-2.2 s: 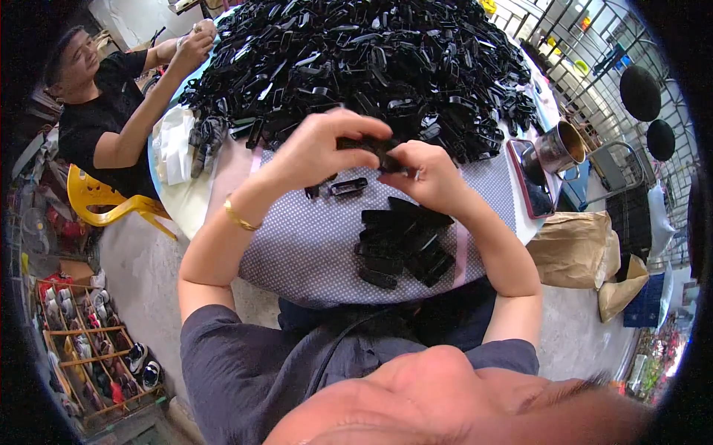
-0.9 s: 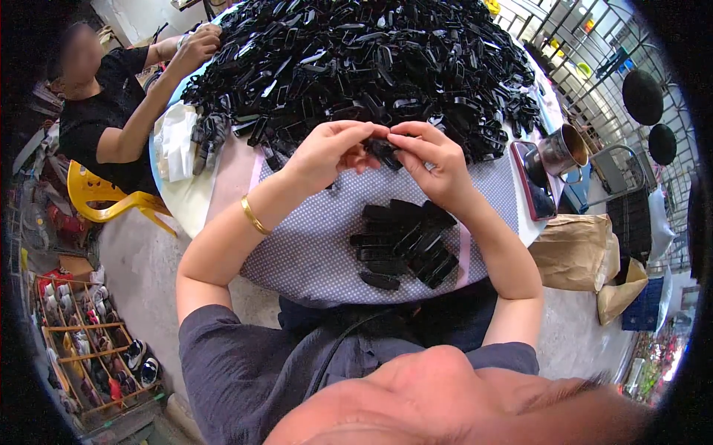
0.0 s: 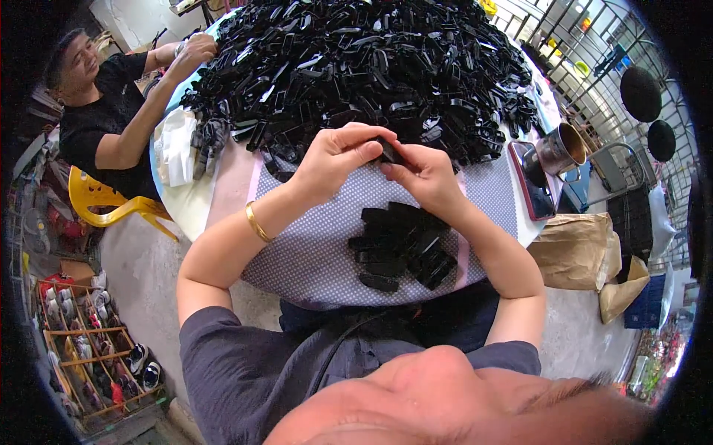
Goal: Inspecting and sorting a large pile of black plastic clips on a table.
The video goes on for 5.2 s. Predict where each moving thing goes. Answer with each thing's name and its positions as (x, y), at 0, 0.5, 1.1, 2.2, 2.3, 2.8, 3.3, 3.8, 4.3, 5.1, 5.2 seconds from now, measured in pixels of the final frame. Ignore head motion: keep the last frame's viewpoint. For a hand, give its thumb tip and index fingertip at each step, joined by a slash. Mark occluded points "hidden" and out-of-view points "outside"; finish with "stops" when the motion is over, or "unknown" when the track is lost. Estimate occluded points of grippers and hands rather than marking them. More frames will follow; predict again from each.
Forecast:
black plastic clip: (388, 151) (397, 211) (405, 209) (405, 209) (405, 209) (405, 209) (405, 209) hidden hidden hidden hidden
black plastic clip: hidden hidden (390, 146) (391, 139) (390, 137) (386, 144) (386, 150) (409, 229) hidden hidden hidden
left hand: (375, 149)/(390, 137) (400, 231)/(422, 200) (392, 162)/(397, 132) (378, 149)/(381, 129) (378, 148)/(381, 125) (381, 148)/(387, 127) (372, 139)/(389, 132) (408, 249)/(426, 230) (314, 152)/(310, 137) (364, 146)/(372, 133) (365, 149)/(373, 135)
right hand: (381, 171)/(384, 155) (431, 159)/(437, 146) (399, 156)/(399, 144) (408, 138)/(399, 131) (410, 137)/(399, 130) (399, 149)/(397, 139) (381, 173)/(387, 165) (385, 181)/(382, 168) (387, 184)/(382, 174) (395, 159)/(383, 146) (396, 160)/(385, 145)

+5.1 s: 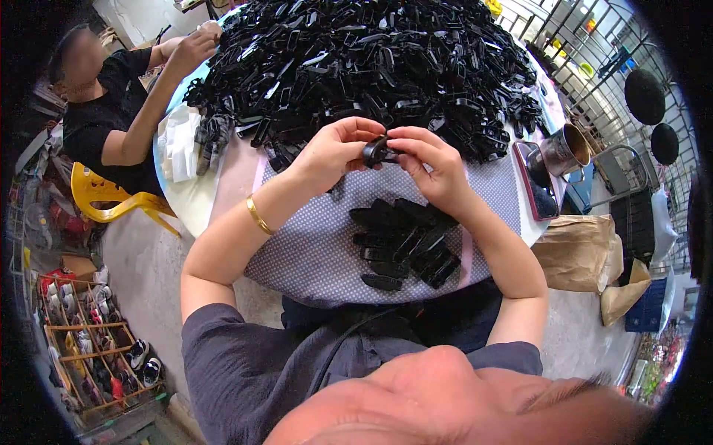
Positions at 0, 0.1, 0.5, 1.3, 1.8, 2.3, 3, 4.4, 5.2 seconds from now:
black plastic clip: (377, 151) (377, 150) (380, 134) (392, 148) (385, 148) (399, 148) (406, 157) hidden hidden
black plastic clip: hidden hidden hidden hidden hidden hidden hidden (467, 117) (421, 117)
left hand: (370, 144)/(378, 130) (371, 146)/(379, 133) (374, 140)/(376, 123) (380, 146)/(387, 133) (386, 152)/(386, 131) (390, 158)/(395, 136) (395, 155)/(407, 142) (390, 137)/(393, 124) (411, 122)/(411, 111)
right hand: (401, 157)/(389, 143) (402, 158)/(391, 143) (406, 148)/(399, 139) (404, 147)/(392, 139) (400, 153)/(390, 147) (412, 151)/(400, 142) (403, 173)/(406, 163) (475, 112)/(463, 92) (420, 129)/(421, 114)

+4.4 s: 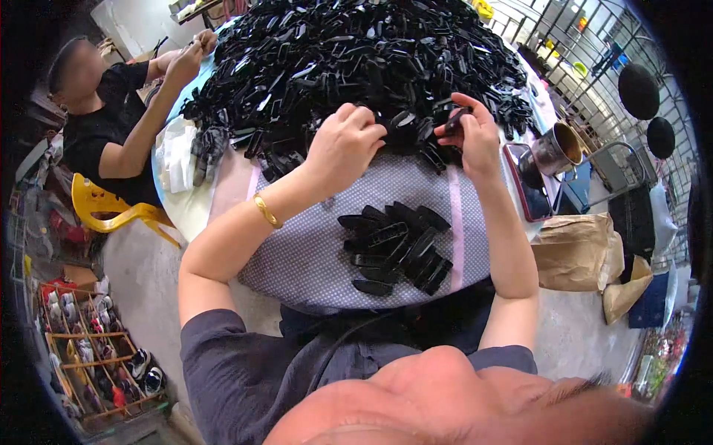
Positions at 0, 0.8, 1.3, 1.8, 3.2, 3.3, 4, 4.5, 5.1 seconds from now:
black plastic clip: (455, 121) (409, 124) (443, 128) (401, 159) (401, 134) (400, 134) (401, 141) (410, 170) (417, 153)
left hand: (378, 145)/(380, 132) (398, 129)/(398, 119) (393, 152)/(394, 133) (394, 156)/(415, 142) (395, 137)/(401, 118) (393, 133)/(399, 116) (393, 134)/(408, 120) (420, 171)/(419, 162) (427, 163)/(426, 164)
right hand: (462, 117)/(450, 97) (406, 135)/(408, 121) (431, 118)/(428, 117) (405, 158)/(401, 166) (401, 148)/(408, 123) (402, 146)/(409, 123) (392, 159)/(393, 149) (391, 204)/(393, 107) (479, 124)/(425, 97)

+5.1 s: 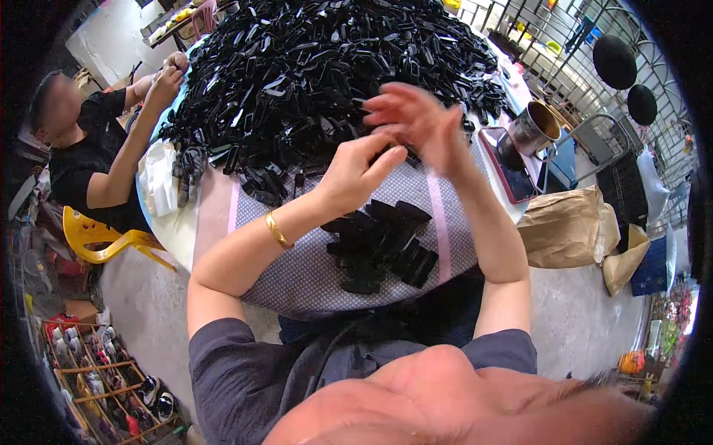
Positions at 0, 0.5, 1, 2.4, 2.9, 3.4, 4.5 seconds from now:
black plastic clip: (390, 149) (385, 179) (380, 206) (380, 206) (380, 206) hidden hidden
black plastic clip: hidden hidden (355, 134) (368, 131) (369, 139) (382, 207) (382, 207)
left hand: (401, 158)/(401, 158) (392, 192)/(391, 185) (350, 123)/(354, 108) (360, 126)/(370, 114) (367, 133)/(377, 120) (370, 190)/(374, 175) (346, 126)/(354, 117)
right hand: (447, 111)/(392, 92) (412, 161)/(423, 153) (360, 153)/(377, 130) (373, 137)/(371, 136) (361, 169)/(362, 141) (371, 164)/(377, 152) (380, 147)/(370, 126)

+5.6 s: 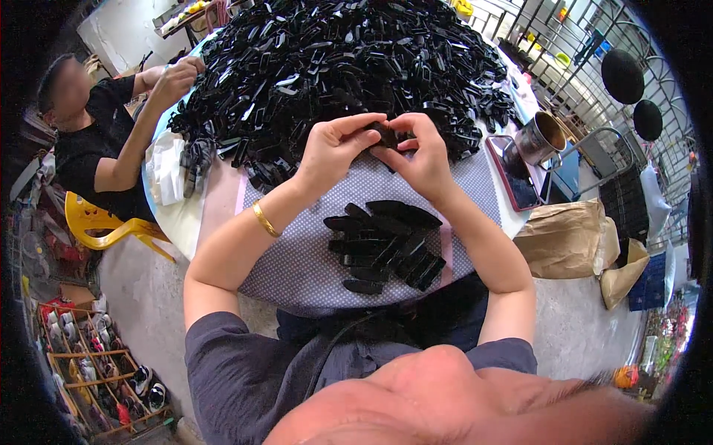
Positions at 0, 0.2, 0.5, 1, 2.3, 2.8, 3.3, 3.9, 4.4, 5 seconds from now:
black plastic clip: (384, 136) (381, 142) (383, 155) (382, 205) (382, 205) (382, 205) (382, 205) hidden hidden hidden
black plastic clip: hidden hidden hidden hidden (381, 129) (378, 133) (377, 144) (392, 203) stops
left hand: (374, 138)/(381, 119) (370, 141)/(382, 128) (378, 170)/(381, 152) (377, 140)/(371, 128) (369, 138)/(377, 121) (364, 122)/(377, 110) (374, 134)/(381, 122) (396, 184)/(403, 170) (387, 131)/(372, 117) (388, 146)/(385, 117)
right hand: (380, 149)/(385, 122) (374, 161)/(378, 144) (384, 165)/(388, 148) (405, 153)/(402, 143) (386, 148)/(385, 125) (374, 158)/(374, 139) (395, 156)/(388, 143) (395, 155)/(398, 143) (421, 113)/(417, 96) (396, 132)/(388, 123)

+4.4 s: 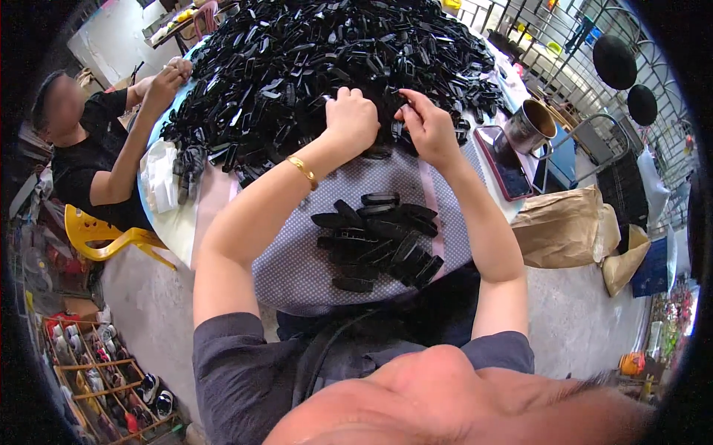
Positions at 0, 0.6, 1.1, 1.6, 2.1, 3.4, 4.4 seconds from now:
black plastic clip: hidden (364, 126) (367, 126) (370, 127) (374, 128) (415, 214) (415, 214)
left hand: (375, 128)/(360, 115) (375, 143)/(371, 114) (365, 135)/(365, 114) (359, 133)/(368, 113) (363, 125)/(375, 112) (361, 120)/(368, 112) (366, 136)/(371, 114)
right hand: (407, 108)/(403, 91) (382, 128)/(374, 120) (384, 127)/(373, 123) (381, 130)/(374, 126) (369, 147)/(368, 135) (375, 142)/(376, 130) (383, 125)/(381, 124)

